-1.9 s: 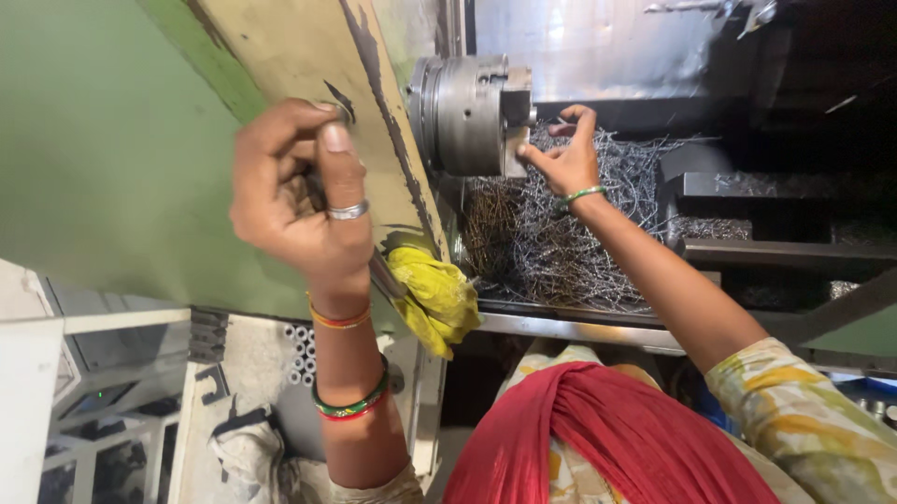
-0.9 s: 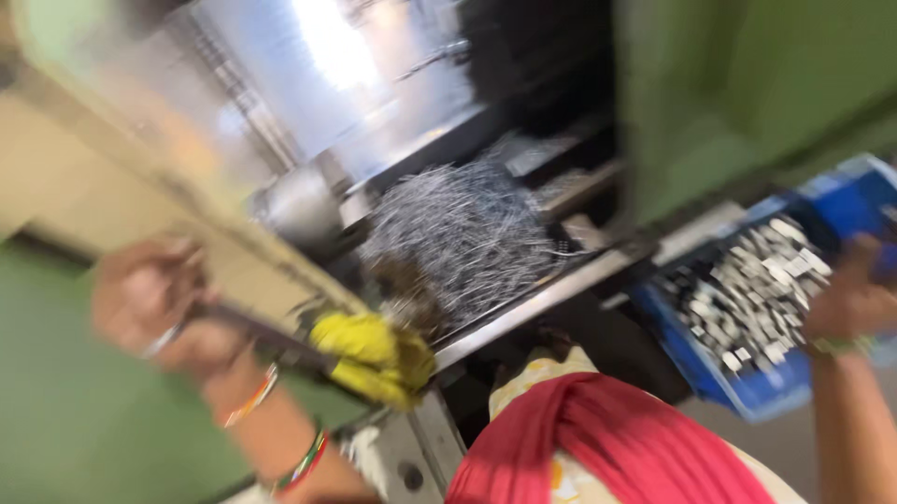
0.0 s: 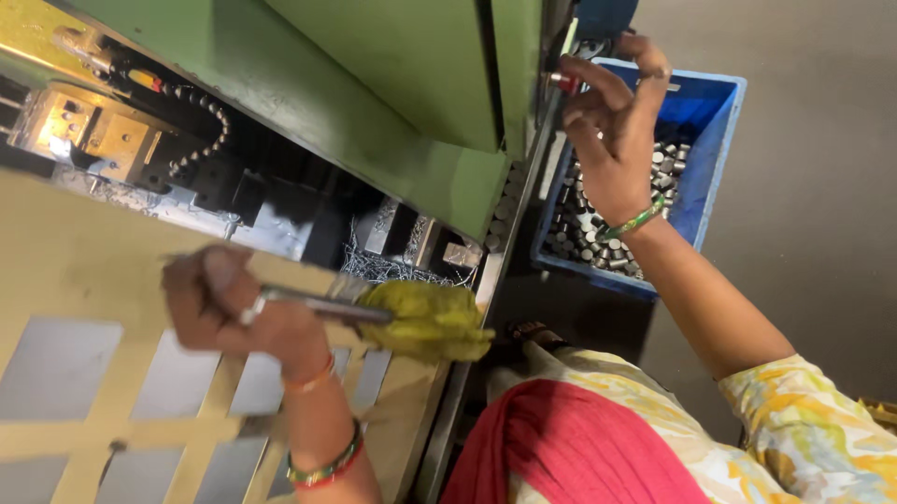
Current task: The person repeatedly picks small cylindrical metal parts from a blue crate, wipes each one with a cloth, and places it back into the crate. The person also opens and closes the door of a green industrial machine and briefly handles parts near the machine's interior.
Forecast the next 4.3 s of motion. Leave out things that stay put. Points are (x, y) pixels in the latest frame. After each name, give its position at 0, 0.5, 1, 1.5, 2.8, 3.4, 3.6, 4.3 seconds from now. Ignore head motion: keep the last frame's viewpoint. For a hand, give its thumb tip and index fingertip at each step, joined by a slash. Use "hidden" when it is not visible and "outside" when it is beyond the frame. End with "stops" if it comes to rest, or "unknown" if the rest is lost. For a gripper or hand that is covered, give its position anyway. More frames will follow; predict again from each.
sliding machine door with taped window: (182, 371) (335, 453) stops
stained white cloth: outside outside outside outside (647, 343) (758, 227) (797, 176) (781, 114)
left hand: (211, 263)/(235, 264) (338, 409)/(320, 403) outside outside (621, 338)/(621, 322) (711, 279)/(697, 268) (707, 266)/(696, 259) (619, 307)/(618, 303)
right hand: (581, 118)/(632, 53) (556, 320)/(570, 277) (500, 396)/(491, 387) (483, 469)/(477, 468) (661, 333)/(666, 296) (726, 257)/(726, 242) (705, 227)/(712, 221) (730, 198)/(731, 189)

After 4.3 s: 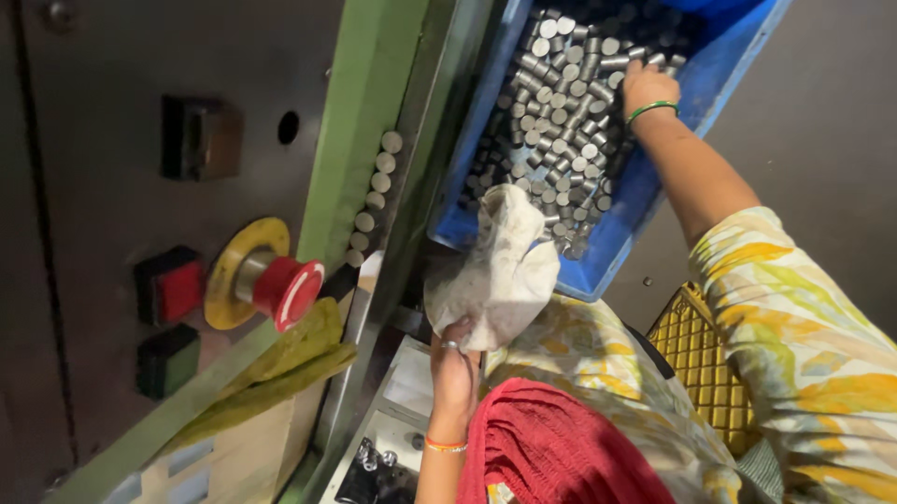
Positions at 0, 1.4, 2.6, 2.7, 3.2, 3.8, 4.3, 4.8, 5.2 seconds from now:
sliding machine door with taped window: (224, 469) (224, 469) outside outside (96, 409) stops
stained white cloth: (498, 273) outside outside outside outside (571, 471) (616, 401) (607, 417) (599, 439)
small metal cylinder: hidden outside outside hidden hidden hidden (609, 326) (583, 346) hidden
left hand: (459, 329)/(463, 315) outside/(297, 478) outside outside outside (532, 412)/(556, 393) (579, 316)/(604, 312) (552, 357)/(569, 335) (576, 373)/(586, 358)
right hand: (637, 83)/(640, 66) (405, 503)/(392, 483) outside outside outside (619, 402)/(611, 381) (656, 389)/(658, 366) (680, 362)/(676, 354) (631, 423)/(633, 401)

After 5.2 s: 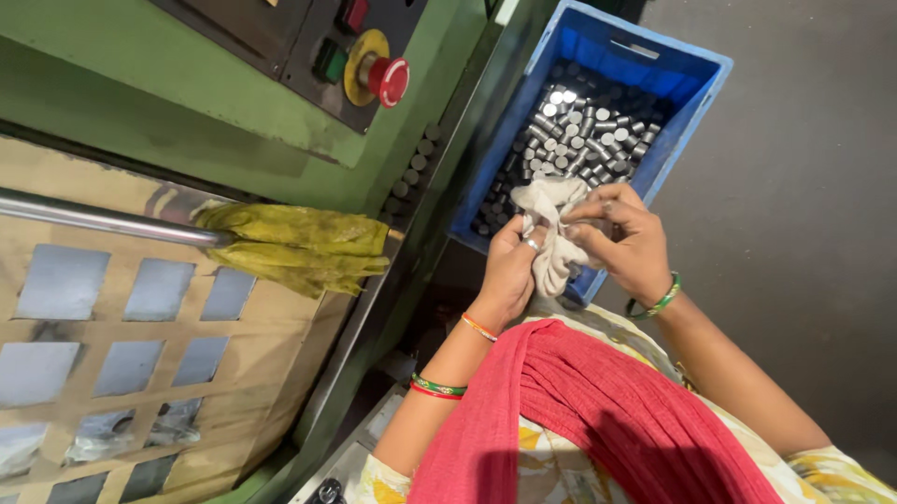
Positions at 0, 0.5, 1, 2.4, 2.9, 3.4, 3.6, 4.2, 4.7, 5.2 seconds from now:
stained white cloth: (554, 231) (562, 227) (546, 218) (548, 243) (550, 224) (543, 220) (556, 219) (531, 236) (499, 255) (375, 325)
small metal cylinder: hidden hidden hidden (553, 226) (561, 230) (557, 213) (567, 217) (541, 209) (525, 203) (416, 178)
left hand: (544, 228)/(552, 217) (545, 227)/(554, 208) (540, 229)/(542, 207) (528, 219)/(546, 210) (534, 220)/(544, 210) (528, 216)/(540, 207) (537, 222)/(547, 208) (528, 221)/(536, 214) (474, 245)/(476, 232) (361, 360)/(360, 345)
right hand: (577, 230)/(579, 215) (571, 213)/(581, 204) (568, 200)/(577, 192) (560, 239)/(567, 214) (564, 244)/(570, 216) (561, 230)/(574, 196) (568, 215)/(585, 184) (540, 244)/(546, 225) (536, 195)/(527, 188) (425, 186)/(418, 157)

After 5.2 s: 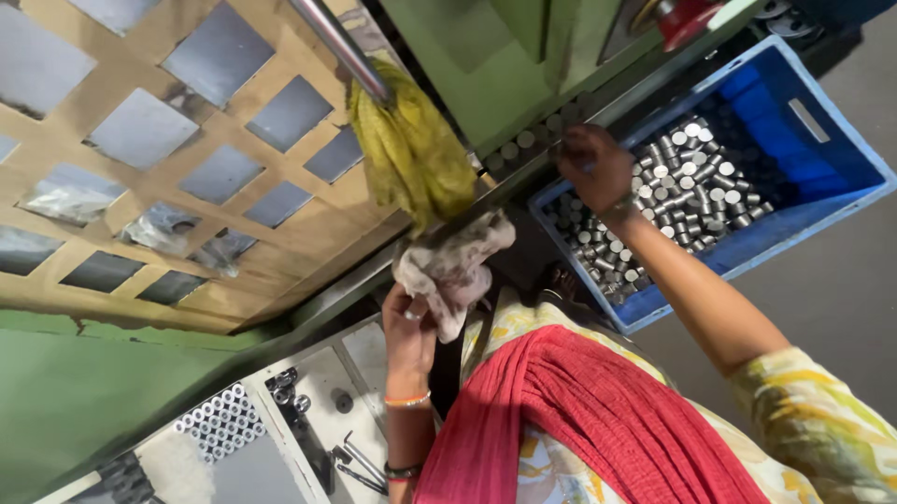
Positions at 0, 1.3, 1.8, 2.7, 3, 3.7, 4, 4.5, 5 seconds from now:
stained white cloth: (451, 269) (594, 220) (614, 213) (614, 230) (616, 230) (667, 253) (710, 239) (668, 235) (668, 246)
small metal cylinder: hidden hidden hidden (691, 198) (709, 225) (671, 229) (657, 230) hidden hidden
left hand: (424, 293)/(427, 279) (570, 243)/(562, 205) (556, 222)/(581, 202) (569, 216)/(595, 206) (591, 228)/(616, 223) (635, 242)/(649, 224) (638, 247)/(644, 231) (638, 253)/(648, 241) (652, 267)/(658, 243)
right hand: (563, 163)/(574, 131) (682, 259)/(685, 244) (652, 251)/(649, 248) (694, 204)/(725, 191) (716, 236)/(756, 197) (730, 253)/(720, 215) (778, 237)/(794, 218) (686, 261)/(705, 241) (691, 256)/(709, 243)

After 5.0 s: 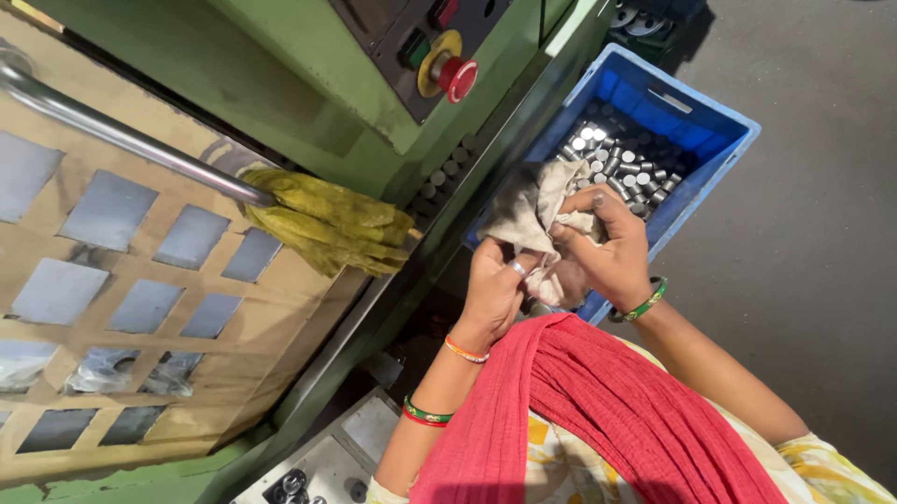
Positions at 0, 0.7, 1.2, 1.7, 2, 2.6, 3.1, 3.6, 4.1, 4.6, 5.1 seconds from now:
stained white cloth: (540, 227) (540, 235) (528, 223) (547, 232) (537, 241) (536, 238) (545, 238) (546, 239) (522, 248) (512, 240) (490, 248)
small metal cylinder: hidden hidden hidden hidden hidden (555, 233) (548, 240) (523, 235) (521, 249) (535, 229) (524, 230)
left hand: (537, 248)/(536, 226) (529, 251)/(526, 232) (537, 259)/(529, 236) (521, 254)/(521, 229) (516, 251)/(524, 235) (537, 257)/(530, 231) (527, 247)/(534, 237) (501, 240)/(510, 225) (505, 239)/(508, 235) (510, 239)/(509, 232) (493, 251)/(486, 242)
right hand: (556, 228)/(564, 214) (545, 216)/(553, 205) (558, 220)/(559, 198) (590, 219)/(596, 193) (555, 252)/(561, 225) (568, 241)/(573, 216) (563, 249)/(567, 233) (587, 221)/(582, 197) (530, 271)/(524, 235) (542, 240)/(540, 220) (536, 233)/(529, 214)

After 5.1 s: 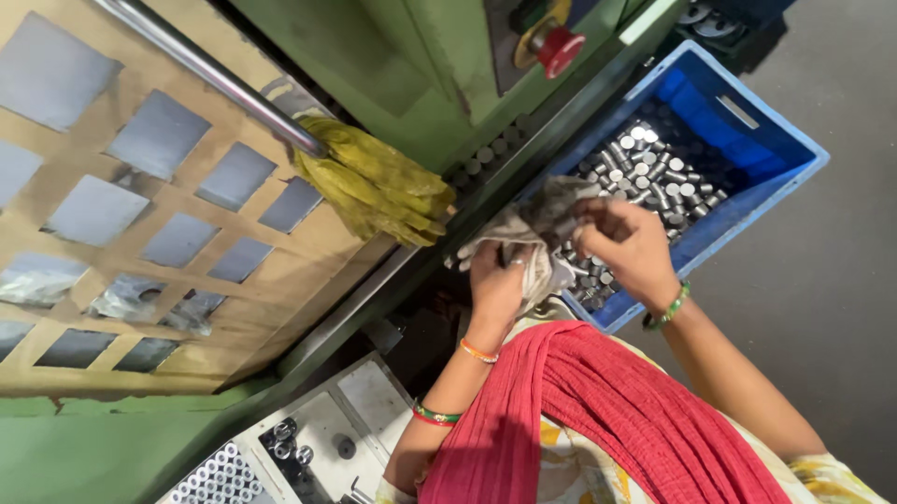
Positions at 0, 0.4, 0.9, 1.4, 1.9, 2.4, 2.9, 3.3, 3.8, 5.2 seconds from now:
stained white cloth: (526, 241) (469, 255) (480, 254) (532, 247) (547, 243) (545, 233) (537, 251) (563, 236) (542, 258) (561, 249)
small metal cylinder: (566, 228) (509, 145) (521, 133) hidden hidden hidden hidden hidden hidden hidden
small metal cylinder: hidden hidden hidden hidden hidden hidden hidden (633, 218) (588, 242) hidden
left hand: (529, 244)/(522, 234) (471, 264)/(471, 265) (474, 264)/(474, 259) (512, 255)/(513, 246) (523, 249)/(522, 239) (527, 244)/(527, 237) (497, 257)/(508, 251) (515, 245)/(539, 228) (529, 256)/(543, 249) (551, 250)/(551, 238)
right hand: (579, 233)/(574, 212) (508, 159)/(507, 134) (528, 144)/(534, 116) (628, 238)/(642, 228) (677, 213)/(681, 203) (687, 208)/(690, 200) (667, 203)/(684, 179) (633, 231)/(659, 203) (583, 267)/(596, 217) (577, 241)/(586, 216)

